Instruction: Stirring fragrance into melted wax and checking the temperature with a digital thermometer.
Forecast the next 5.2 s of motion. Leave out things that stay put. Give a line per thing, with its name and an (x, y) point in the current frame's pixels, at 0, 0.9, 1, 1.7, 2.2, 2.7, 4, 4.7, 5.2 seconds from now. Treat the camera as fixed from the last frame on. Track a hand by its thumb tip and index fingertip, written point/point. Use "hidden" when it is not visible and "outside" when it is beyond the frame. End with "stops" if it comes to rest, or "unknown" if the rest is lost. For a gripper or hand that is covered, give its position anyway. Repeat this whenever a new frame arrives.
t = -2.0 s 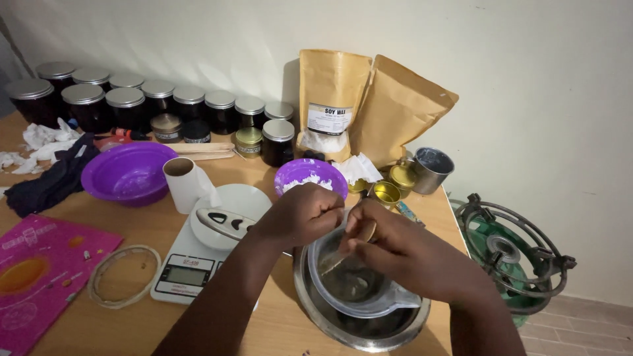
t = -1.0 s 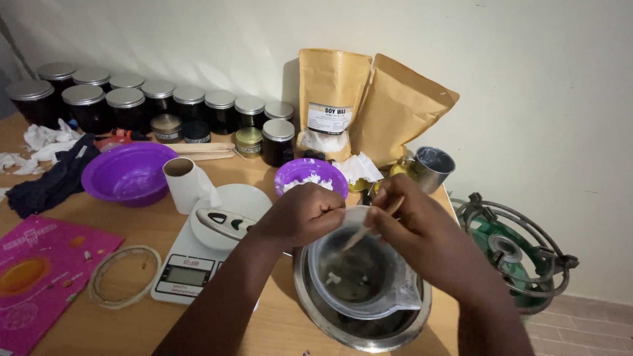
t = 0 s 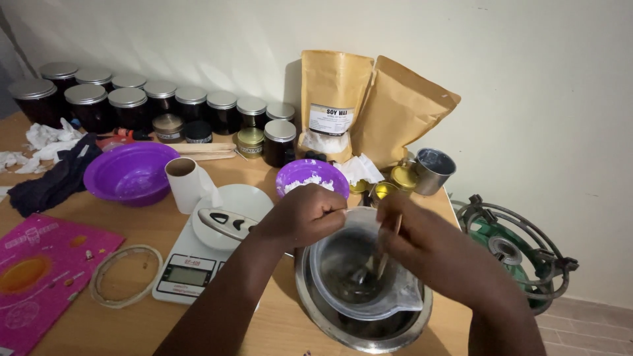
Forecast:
flat wooden stirring stick: (389, 242) (362, 241) (376, 252) (390, 241) (377, 252) (381, 232) (399, 213) (374, 243) (378, 248)
clear plastic measuring jug: (361, 267) (360, 267) (360, 268) (362, 267) (361, 268) (364, 265) (371, 234) (355, 265) (355, 270)
left hand: (336, 216)/(315, 217) (338, 214)/(318, 220) (339, 215)/(316, 219) (340, 215)/(318, 221) (344, 216)/(319, 221) (337, 215)/(314, 218) (348, 193)/(332, 201) (332, 218)/(311, 225) (332, 224)/(315, 229)
right hand: (379, 234)/(382, 232) (359, 227)/(363, 225) (363, 234)/(368, 238) (377, 222)/(379, 219) (357, 237)/(359, 225) (376, 223)/(374, 227) (392, 191)/(390, 192) (379, 224)/(380, 233) (378, 225)/(379, 239)

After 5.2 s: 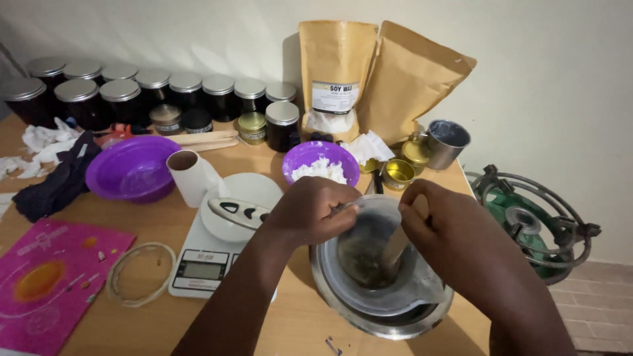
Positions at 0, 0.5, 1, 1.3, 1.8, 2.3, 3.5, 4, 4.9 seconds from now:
flat wooden stirring stick: (404, 233) (408, 235) (407, 238) (381, 233) (381, 226) (377, 226) (387, 241) (380, 236) (390, 240)
right hand: (403, 208)/(404, 223) (413, 211)/(414, 226) (411, 214)/(414, 232) (385, 212)/(383, 219) (386, 205)/(388, 217) (386, 210)/(383, 215) (393, 218)/(393, 229) (387, 216)/(384, 224) (392, 217)/(396, 228)

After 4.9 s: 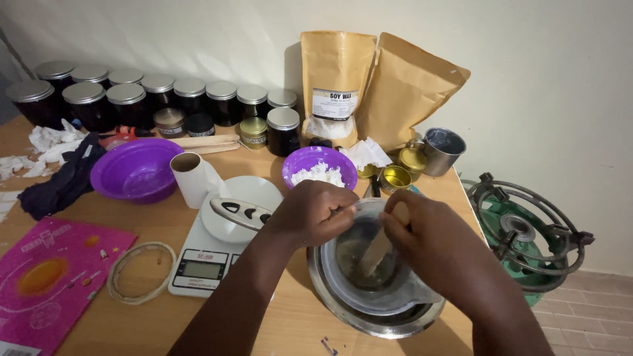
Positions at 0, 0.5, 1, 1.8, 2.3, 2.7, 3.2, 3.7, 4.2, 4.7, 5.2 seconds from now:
flat wooden stirring stick: (384, 240) (411, 228) (397, 235) (390, 243) (385, 240) (378, 245) (397, 235) (376, 245) (403, 235) (388, 242) (386, 234)
right hand: (386, 218)/(390, 228) (409, 203)/(414, 220) (399, 216)/(401, 228) (392, 215)/(400, 233) (387, 222)/(390, 229) (377, 226)/(383, 237) (390, 210)/(403, 223) (373, 228)/(379, 238) (394, 216)/(411, 230) (389, 226)/(393, 231) (387, 222)/(391, 229)

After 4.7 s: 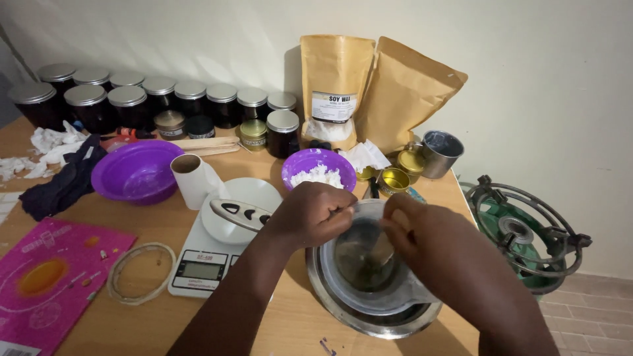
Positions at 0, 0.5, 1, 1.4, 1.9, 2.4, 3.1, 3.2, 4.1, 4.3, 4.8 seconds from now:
flat wooden stirring stick: (386, 243) (384, 235) (393, 237) (383, 240) (396, 249) (384, 233) (400, 231) (388, 234) (377, 240) (399, 237) (382, 236)
right hand: (387, 227)/(390, 232) (384, 223)/(389, 230) (393, 217)/(401, 228) (386, 223)/(390, 233) (392, 225)/(400, 236) (387, 220)/(388, 223) (396, 214)/(406, 226) (387, 215)/(393, 229) (377, 224)/(383, 230) (396, 212)/(405, 225) (382, 216)/(388, 226)

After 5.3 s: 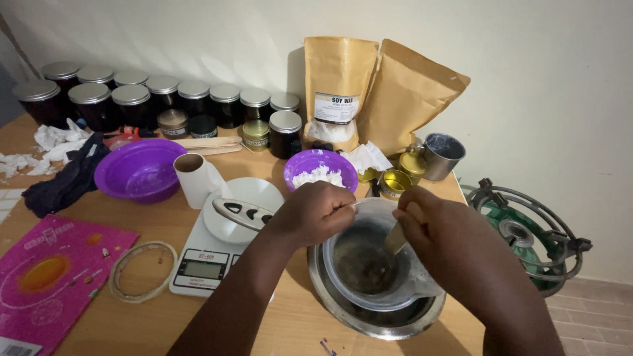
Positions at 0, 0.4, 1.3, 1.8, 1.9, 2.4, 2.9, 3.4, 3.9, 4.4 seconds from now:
flat wooden stirring stick: (401, 232) (407, 231) (382, 248) (381, 245) (390, 244) (395, 230) (394, 231) (405, 239) (401, 239) (398, 234)
left hand: (351, 210)/(328, 217) (346, 211)/(324, 215) (341, 209)/(372, 200) stops
right hand: (398, 213)/(404, 224) (401, 214)/(409, 231) (381, 229)/(384, 239) (377, 228)/(381, 239) (389, 226)/(391, 238) (390, 213)/(394, 226) (390, 215)/(397, 230) (398, 221)/(408, 238) (397, 219)/(404, 237) (396, 217)/(398, 227)

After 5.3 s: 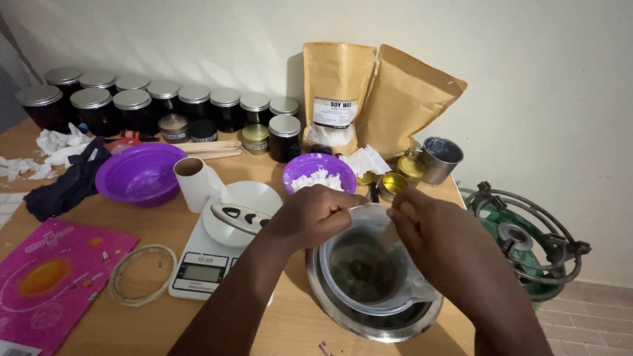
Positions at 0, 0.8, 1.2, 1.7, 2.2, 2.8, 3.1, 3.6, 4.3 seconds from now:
flat wooden stirring stick: (393, 233) (371, 266) (422, 223) (458, 226) (425, 162) (315, 172) stops
black digital probe thermometer: hidden hidden (434, 235) (434, 235) (434, 235) (434, 235) (432, 234) (478, 195) (492, 193)
right hand: (391, 213)/(398, 223) (358, 251)/(361, 266) (430, 197)/(444, 225) (479, 198)/(476, 210) (489, 156)/(473, 160) (402, 158)/(400, 175) (437, 237)/(427, 220) (498, 205)/(499, 202) (523, 190)/(519, 171)

